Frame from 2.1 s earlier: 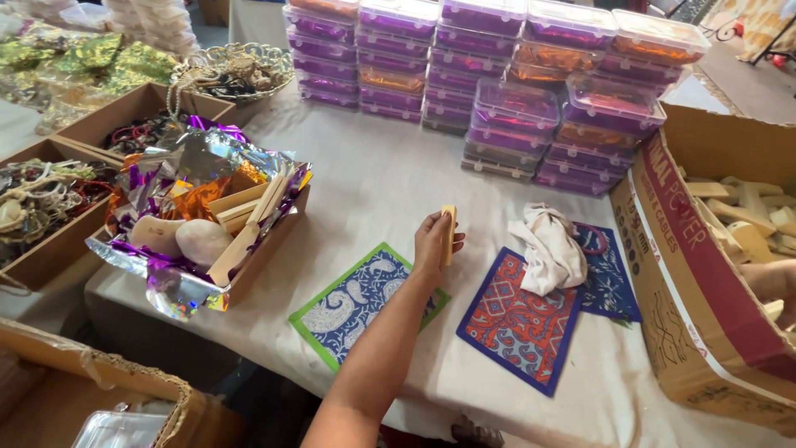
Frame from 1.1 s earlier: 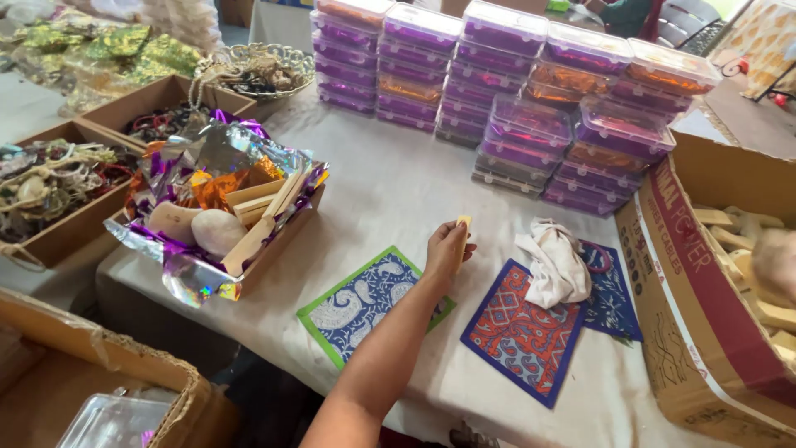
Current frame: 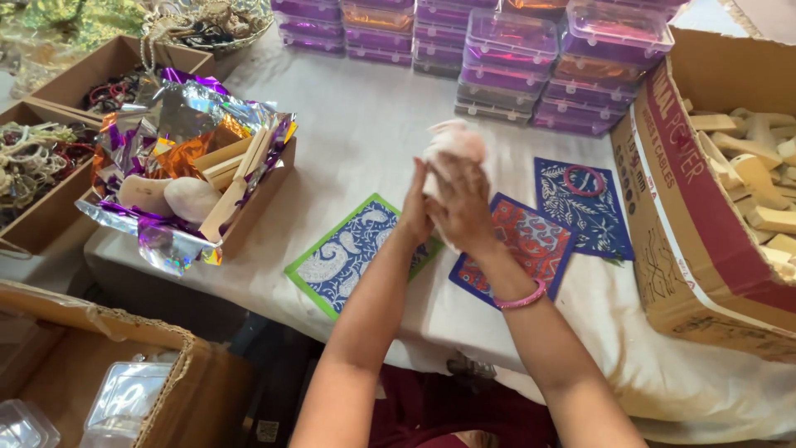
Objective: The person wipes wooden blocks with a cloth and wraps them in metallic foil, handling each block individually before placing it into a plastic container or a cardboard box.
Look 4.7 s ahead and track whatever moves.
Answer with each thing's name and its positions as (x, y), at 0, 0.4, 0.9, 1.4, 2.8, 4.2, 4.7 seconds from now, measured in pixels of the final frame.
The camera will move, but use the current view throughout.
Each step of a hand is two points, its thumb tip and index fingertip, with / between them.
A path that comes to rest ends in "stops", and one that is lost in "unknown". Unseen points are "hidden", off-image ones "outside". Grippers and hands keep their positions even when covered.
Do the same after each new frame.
small stack of pale wooden blocks: (441, 187) (440, 191) (447, 180) hidden (463, 198) (416, 169) (442, 173)
white wiping cloth: (454, 152) (460, 178) (476, 196) (472, 209) (489, 202) (452, 201) (452, 207)
left hand: (424, 164)/(453, 162) (445, 168)/(443, 151) (446, 168)/(463, 161) (462, 197)/(465, 183) (457, 181)/(468, 177) (414, 158)/(418, 153) (441, 171)/(441, 158)
right hand: (429, 200)/(428, 167) (454, 192)/(464, 170) (470, 187)/(471, 172) (476, 169)/(480, 162) (508, 161)/(501, 158) (441, 211)/(455, 180) (459, 182)/(464, 162)

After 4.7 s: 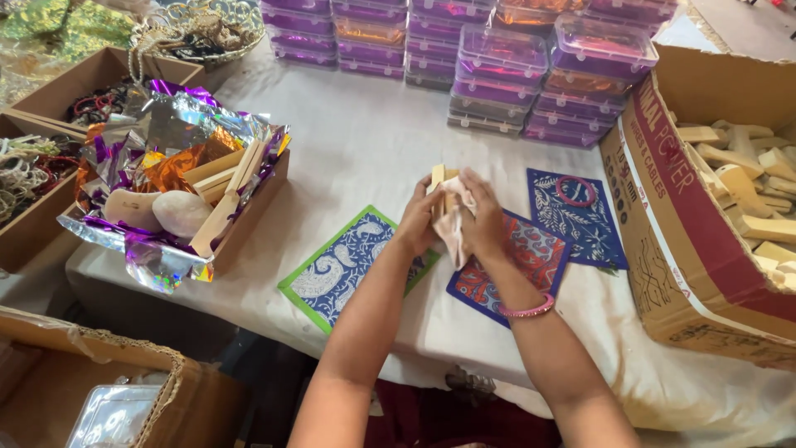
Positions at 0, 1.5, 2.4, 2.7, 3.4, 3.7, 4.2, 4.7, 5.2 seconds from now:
small stack of pale wooden blocks: (442, 187) (430, 185) (446, 192) (454, 212) (458, 220) hidden hidden hidden (461, 221)
white wiping cloth: (453, 220) (449, 224) (475, 185) (465, 212) (473, 214) (454, 184) (454, 192) (449, 184) (503, 199)
left hand: (440, 185)/(440, 172) (423, 178)/(414, 154) (443, 186)/(453, 176) (451, 197)/(465, 186) (465, 226)/(457, 201) (457, 214)/(456, 197) (449, 200)/(455, 180) (450, 201)/(458, 185) (457, 219)/(456, 200)
right hand: (459, 195)/(463, 176) (440, 220)/(449, 180) (460, 198)/(466, 166) (467, 189)/(471, 162) (469, 195)/(469, 178) (446, 205)/(444, 181) (420, 230)/(424, 190) (422, 222)/(429, 193) (511, 173)/(533, 163)

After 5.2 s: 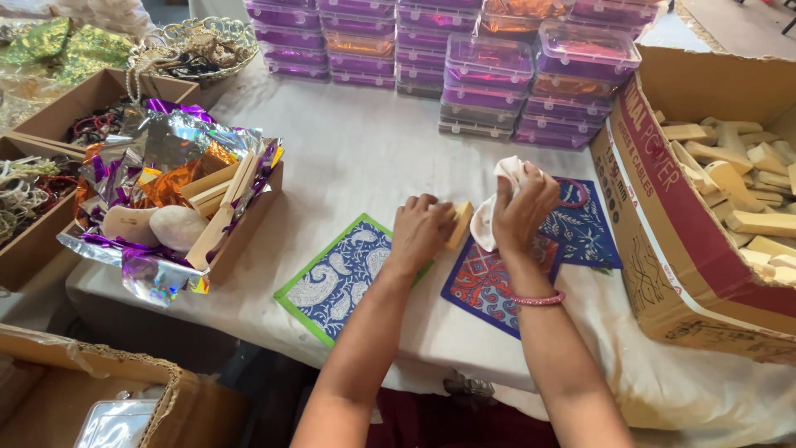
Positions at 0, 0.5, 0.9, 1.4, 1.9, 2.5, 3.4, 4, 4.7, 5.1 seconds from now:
small stack of pale wooden blocks: (458, 225) (460, 222) (436, 205) (433, 192) (443, 210) (456, 233) (457, 224) (445, 217) stops
white wiping cloth: (498, 202) (475, 213) (458, 222) (429, 220) (447, 195) (477, 207) (477, 225) (493, 204) (446, 193) (469, 213)
left hand: (453, 223)/(451, 204) (462, 248)/(463, 217) (440, 191)/(432, 171) (427, 184)/(430, 178) (462, 208)/(472, 184) (457, 217)/(454, 202) (457, 200)/(467, 198) (453, 201)/(444, 181) (440, 205)/(452, 195) (443, 207)/(455, 205)
right hand: (504, 175)/(526, 164) (475, 191)/(477, 194) (454, 209)/(455, 200) (434, 223)/(442, 206) (461, 192)/(469, 171) (476, 186)/(477, 178) (490, 183)/(478, 190) (512, 176)/(517, 170) (425, 211)/(433, 183) (479, 181)/(481, 174)

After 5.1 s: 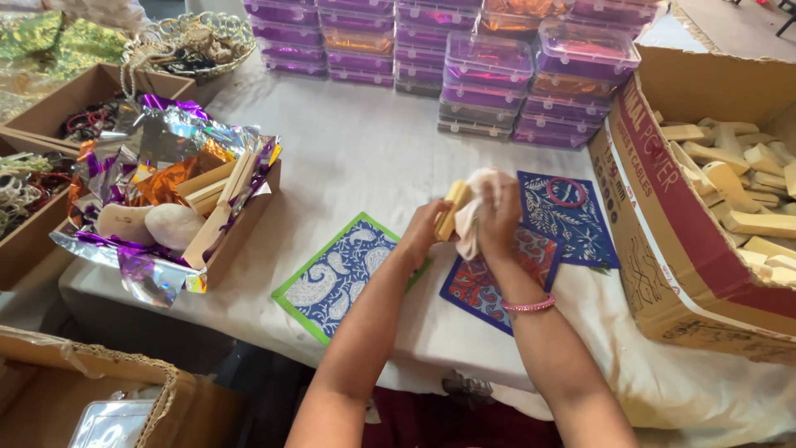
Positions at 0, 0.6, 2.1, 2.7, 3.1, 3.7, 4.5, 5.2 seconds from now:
small stack of pale wooden blocks: (451, 210) (445, 200) hidden (395, 189) (443, 223) (464, 206) (439, 185) (452, 205)
white wiping cloth: (475, 212) (478, 204) (461, 225) (432, 229) (459, 187) (475, 216) (448, 211) (455, 204)
left hand: (449, 205)/(460, 203) (436, 193)/(447, 185) (455, 204)/(465, 195) (379, 176)/(396, 172) (444, 197)/(454, 200) (466, 213)/(464, 188) (430, 186)/(432, 168) (447, 231)/(438, 187)
right hand: (486, 180)/(487, 173) (482, 185)/(481, 180) (455, 198)/(465, 170) (441, 222)/(429, 206) (464, 204)/(459, 184) (487, 188)/(471, 186) (440, 207)/(456, 173) (449, 224)/(442, 192)

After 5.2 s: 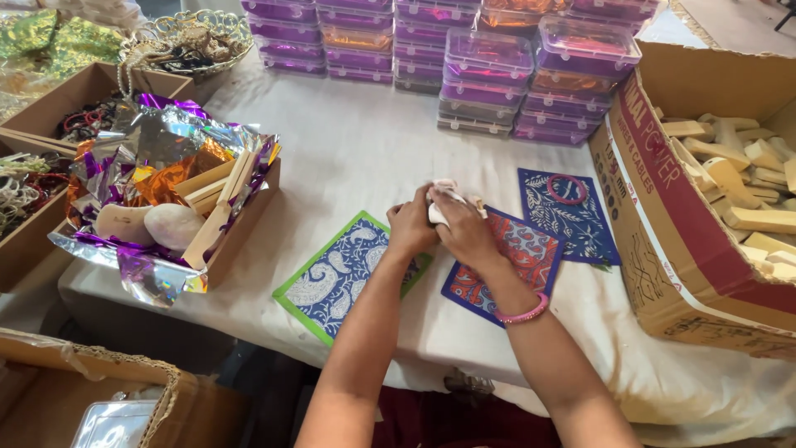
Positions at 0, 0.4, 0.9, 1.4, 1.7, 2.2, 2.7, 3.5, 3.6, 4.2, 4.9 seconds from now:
small stack of pale wooden blocks: (446, 203) (453, 214) (464, 210) (447, 219) (465, 208) (440, 222) (445, 223) (448, 216) (449, 216) (434, 180) hidden
white wiping cloth: (448, 202) (474, 195) (486, 187) (470, 185) (482, 198) (448, 196) (458, 191) (452, 186) (469, 183) (452, 207) (441, 203)
left hand: (441, 229)/(431, 185) (456, 226)/(449, 198) (458, 203)/(472, 195) (448, 200)/(458, 191) (461, 213)/(455, 189) (445, 195)/(455, 187) (452, 202)/(453, 192) (444, 201)/(452, 189) (452, 198)/(463, 188) (430, 186)/(419, 165) (445, 228)/(432, 193)
right hand: (443, 222)/(435, 190) (477, 200)/(471, 187) (486, 185)/(492, 170) (454, 189)/(462, 171) (505, 172)/(490, 175) (444, 198)/(451, 174) (457, 191)/(460, 173) (431, 204)/(435, 176) (468, 182)/(475, 158) (436, 216)/(451, 177) (439, 211)/(438, 203)

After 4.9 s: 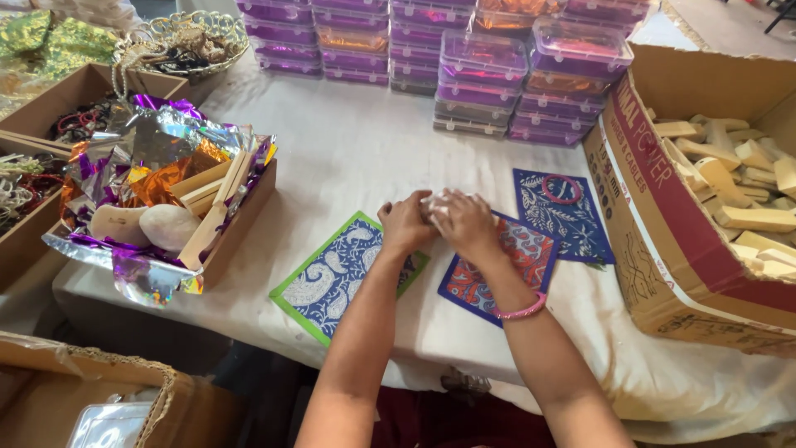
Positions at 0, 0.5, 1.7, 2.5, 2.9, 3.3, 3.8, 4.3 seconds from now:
small stack of pale wooden blocks: hidden hidden (455, 188) (456, 180) (405, 175) (464, 200) (446, 211) (448, 186)
white wiping cloth: (439, 204) (431, 204) (471, 195) (452, 210) (427, 220) (501, 200) (459, 197) (441, 212)
left hand: (443, 230)/(430, 194) (439, 229)/(425, 185) (449, 193)/(455, 179) (451, 205)/(452, 185) (403, 177)/(415, 174) (466, 215)/(458, 182) (454, 225)/(424, 175) (441, 193)/(449, 184)
right hand: (437, 212)/(436, 205) (431, 214)/(431, 201) (480, 183)/(483, 165) (469, 192)/(475, 167) (435, 216)/(425, 195) (517, 179)/(522, 170) (468, 192)/(475, 190) (440, 205)/(437, 183)

